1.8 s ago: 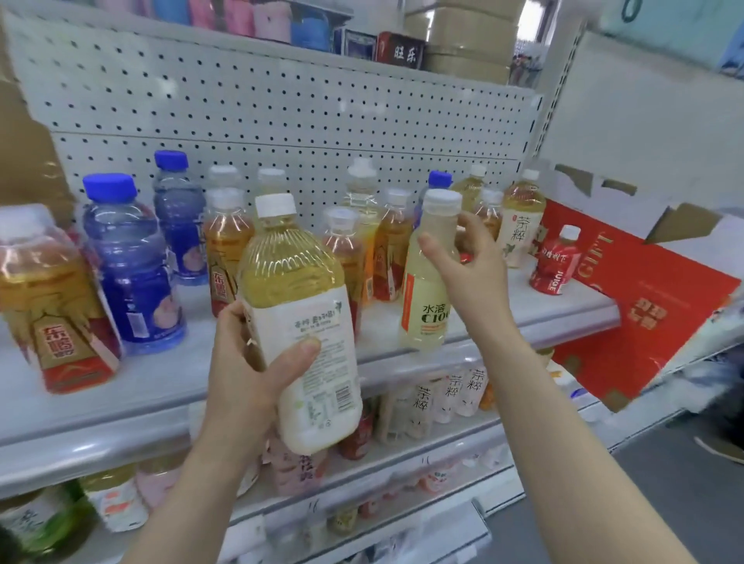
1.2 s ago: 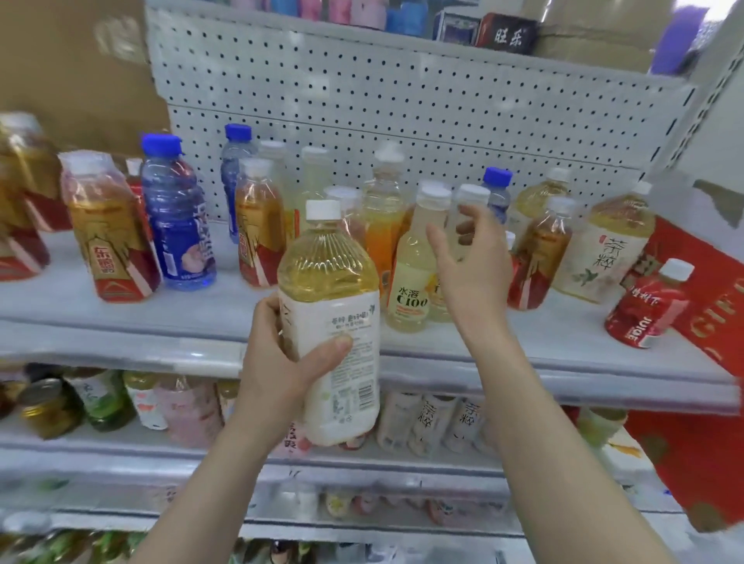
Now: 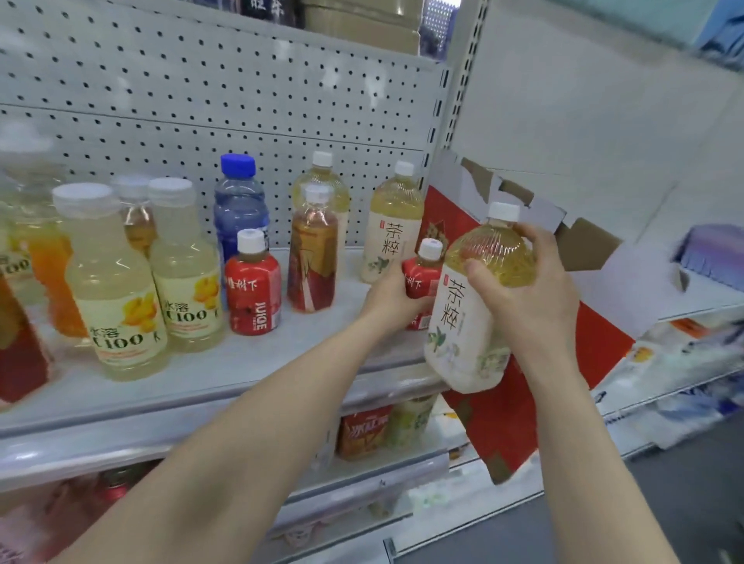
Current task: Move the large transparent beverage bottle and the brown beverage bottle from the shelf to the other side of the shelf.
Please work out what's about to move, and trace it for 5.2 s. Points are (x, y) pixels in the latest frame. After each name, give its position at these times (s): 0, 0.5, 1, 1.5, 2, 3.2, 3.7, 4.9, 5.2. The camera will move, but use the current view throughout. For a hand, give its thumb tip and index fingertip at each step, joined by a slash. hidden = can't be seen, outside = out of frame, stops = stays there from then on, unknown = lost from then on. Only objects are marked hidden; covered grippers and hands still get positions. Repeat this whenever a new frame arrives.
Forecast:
large clear tea bottle with white label: (479, 302) (399, 259) (395, 234) (395, 234) hidden hidden hidden hidden hidden
small red juice bottle: (423, 283) (283, 314) (205, 351) (33, 419) hidden hidden hidden hidden outside
brown drink bottle with gold and red label: (313, 250) (313, 250) (313, 250) (314, 251) outside hidden hidden hidden hidden
left hand: (442, 298)/(414, 264) (317, 329)/(267, 278) (243, 367)/(186, 311) (52, 431)/(7, 379) unknown
right hand: (471, 261)/(509, 224) (394, 229)/(424, 194) (341, 230)/(360, 201) (292, 251)/(339, 214) outside unknown

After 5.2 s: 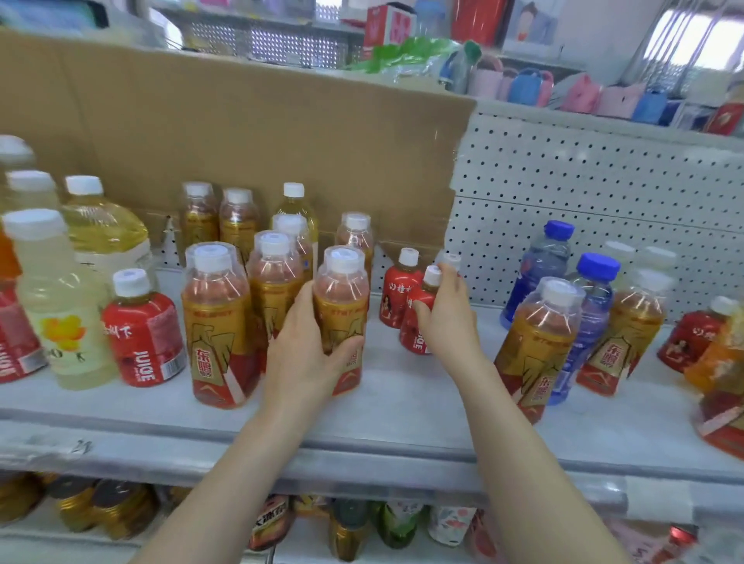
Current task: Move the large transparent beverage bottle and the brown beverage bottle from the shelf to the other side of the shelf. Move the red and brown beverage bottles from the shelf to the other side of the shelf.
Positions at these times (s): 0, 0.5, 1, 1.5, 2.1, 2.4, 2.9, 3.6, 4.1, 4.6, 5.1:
brown drink bottle with gold and red label: (341, 320) (318, 321) (290, 306) (289, 314) (286, 314) (286, 313) (280, 319) stops
brown drink bottle with gold and red label: (355, 238) (355, 238) (363, 276) (333, 295) (328, 281) stops
large clear tea bottle with white label: (295, 212) (295, 212) (295, 212) (295, 212) (298, 213) (329, 222) (414, 264) (381, 338) (240, 343) (279, 381) (399, 385)
brown drink bottle with gold and red label: (537, 349) (537, 349) (537, 349) (537, 349) (537, 349) (537, 349) (537, 349) (531, 349) (362, 325) (343, 304) (343, 304)
blue drink bottle: (585, 320) (585, 320) (585, 320) (585, 320) (585, 320) (585, 320) (585, 320) (585, 320) (585, 320) (585, 320) (563, 327)
left hand: (363, 336)/(323, 276) (337, 342)/(280, 275) (308, 335)/(250, 278) (300, 348)/(245, 288) (303, 361)/(245, 295) (301, 354)/(241, 293) (371, 363)/(317, 294) (405, 382)/(358, 320) (272, 392)/(216, 332) (310, 434)/(261, 359) (414, 423)/(379, 360)
right hand: (417, 301)/(441, 262) (325, 207)/(339, 178) (342, 230)/(362, 222) (314, 262)/(319, 230) (293, 188)/(300, 184) (321, 190)/(325, 188) (430, 169)/(431, 183) (509, 347)/(572, 320) (336, 341)/(371, 295) (396, 330)/(439, 297) (531, 336)/(570, 321)

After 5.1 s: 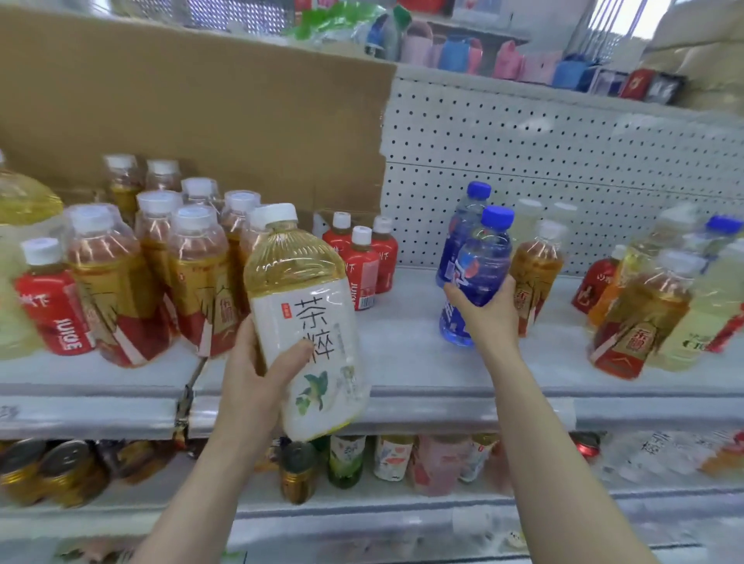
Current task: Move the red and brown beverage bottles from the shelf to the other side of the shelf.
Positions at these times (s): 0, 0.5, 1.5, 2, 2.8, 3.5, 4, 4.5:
large clear tea bottle with white label: (305, 326) (367, 354) outside outside outside outside hidden hidden
blue drink bottle: (477, 277) (504, 280) outside outside outside outside (433, 490) (98, 474)
small red juice bottle: (728, 328) (728, 328) (728, 328) (728, 328) (728, 328) outside (532, 359) (369, 297)
left hand: (309, 353)/(290, 307) (383, 373)/(349, 332) outside outside outside outside/(701, 380) (437, 537)/(401, 465) (128, 513)/(100, 458)
right hand: (447, 286)/(483, 271) (458, 292)/(488, 269) outside outside outside outside (540, 349)/(535, 321) (354, 295)/(380, 268)

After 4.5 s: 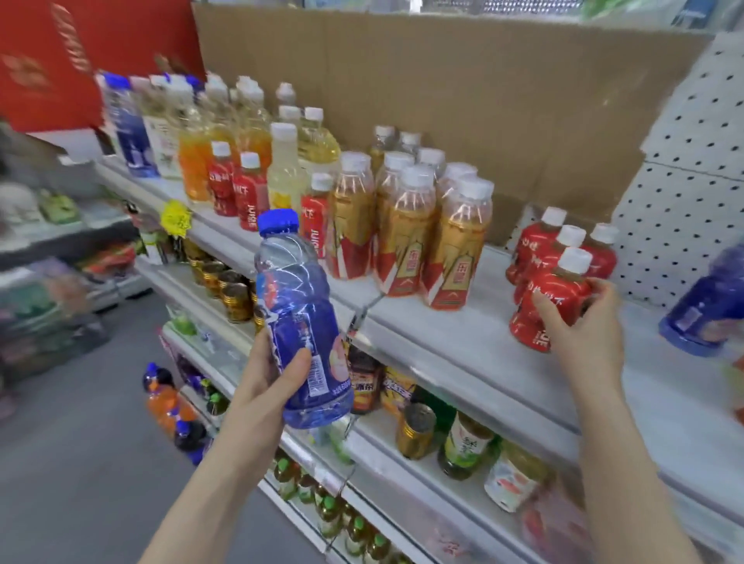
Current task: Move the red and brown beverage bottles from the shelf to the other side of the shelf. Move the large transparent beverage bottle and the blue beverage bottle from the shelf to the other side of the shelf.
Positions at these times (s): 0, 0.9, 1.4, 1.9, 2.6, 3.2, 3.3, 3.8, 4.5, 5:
blue drink bottle: (302, 323) (77, 235) (99, 163) (116, 160) (108, 109) (164, 118) (163, 118) (164, 116) (164, 116) hidden
large clear tea bottle with white label: (160, 130) (160, 130) (160, 130) (168, 132) (37, 104) (52, 140) (53, 141) (58, 145) (74, 181) (143, 262)
brown drink bottle with gold and red label: hidden (207, 116) (207, 116) (207, 116) (207, 116) (207, 116) (207, 116) (199, 134) (110, 189) (191, 281)
left hand: (307, 356)/(306, 318) (65, 252)/(73, 222) (119, 87)/(119, 70) (175, 124)/(170, 97) (13, 78)/outside (44, 119)/(25, 90) (49, 122)/(28, 91) (40, 122)/(46, 97) (52, 153)/(88, 134) (105, 230)/(193, 206)
right hand: (535, 293)/(580, 278) (37, 189)/(80, 182) (85, 138)/(110, 125) (110, 137)/(130, 120) (101, 94)/(116, 76) (154, 104)/(173, 87) (155, 99)/(173, 89) (188, 116)/(214, 101) (105, 163)/(132, 146) (189, 241)/(222, 218)

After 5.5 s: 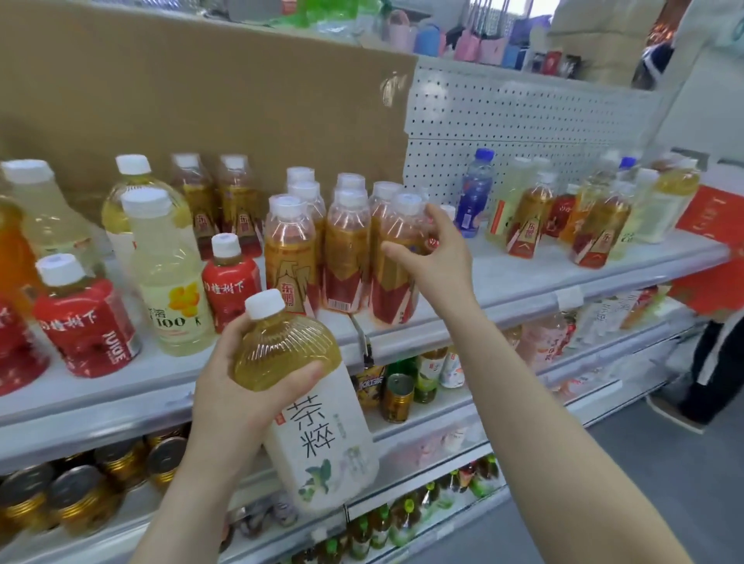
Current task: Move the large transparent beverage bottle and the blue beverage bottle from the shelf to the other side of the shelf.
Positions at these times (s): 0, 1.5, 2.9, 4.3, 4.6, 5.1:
large clear tea bottle with white label: hidden hidden (686, 199) (703, 193) stops
large clear tea bottle with white label: (305, 405) (520, 322) (735, 204) (701, 204) stops
blue drink bottle: hidden (629, 180) (629, 180) (630, 195) (642, 189) (722, 210)
left hand: (321, 376)/(275, 309) (562, 297)/(533, 254) (695, 213)/(662, 175) (642, 221)/(649, 191) (641, 224)/(647, 191) (719, 231)/(702, 202)
right hand: (384, 240)/(425, 198) (523, 332)/(522, 305) (729, 206)/outside (626, 167)/(625, 155) (635, 163)/(632, 164) (737, 170)/(714, 175)

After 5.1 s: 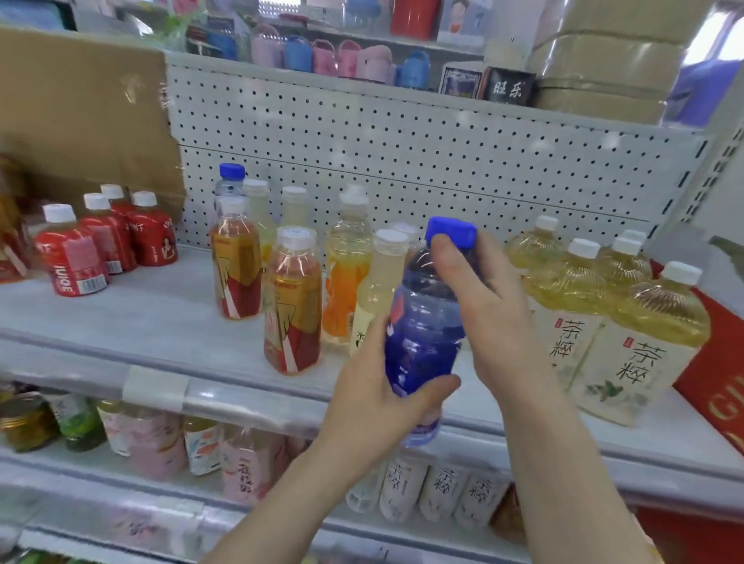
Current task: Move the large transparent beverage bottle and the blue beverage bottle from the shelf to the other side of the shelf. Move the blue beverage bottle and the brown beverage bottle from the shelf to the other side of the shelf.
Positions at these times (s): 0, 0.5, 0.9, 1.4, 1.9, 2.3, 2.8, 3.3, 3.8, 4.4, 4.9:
blue drink bottle: (425, 331) (283, 345) (307, 344) (336, 343) (331, 356) (296, 367) (257, 383) outside outside outside outside
brown drink bottle with gold and red label: (406, 235) (412, 244) (416, 250) (472, 299) (466, 298) (463, 307) (442, 342) (42, 419) outside outside outside
left hand: (460, 388)/(427, 307) (324, 380)/(290, 314) (337, 402)/(307, 303) (378, 378)/(331, 314) (362, 386)/(331, 330) (323, 391)/(306, 339) (246, 393)/(272, 361) outside outside outside outside
right hand: (435, 239)/(424, 246) (396, 226)/(399, 214) (414, 234)/(426, 230) (467, 247)/(493, 232) (440, 309)/(475, 303) (436, 318)/(472, 315) (412, 356)/(455, 334) outside/(64, 402) outside outside outside

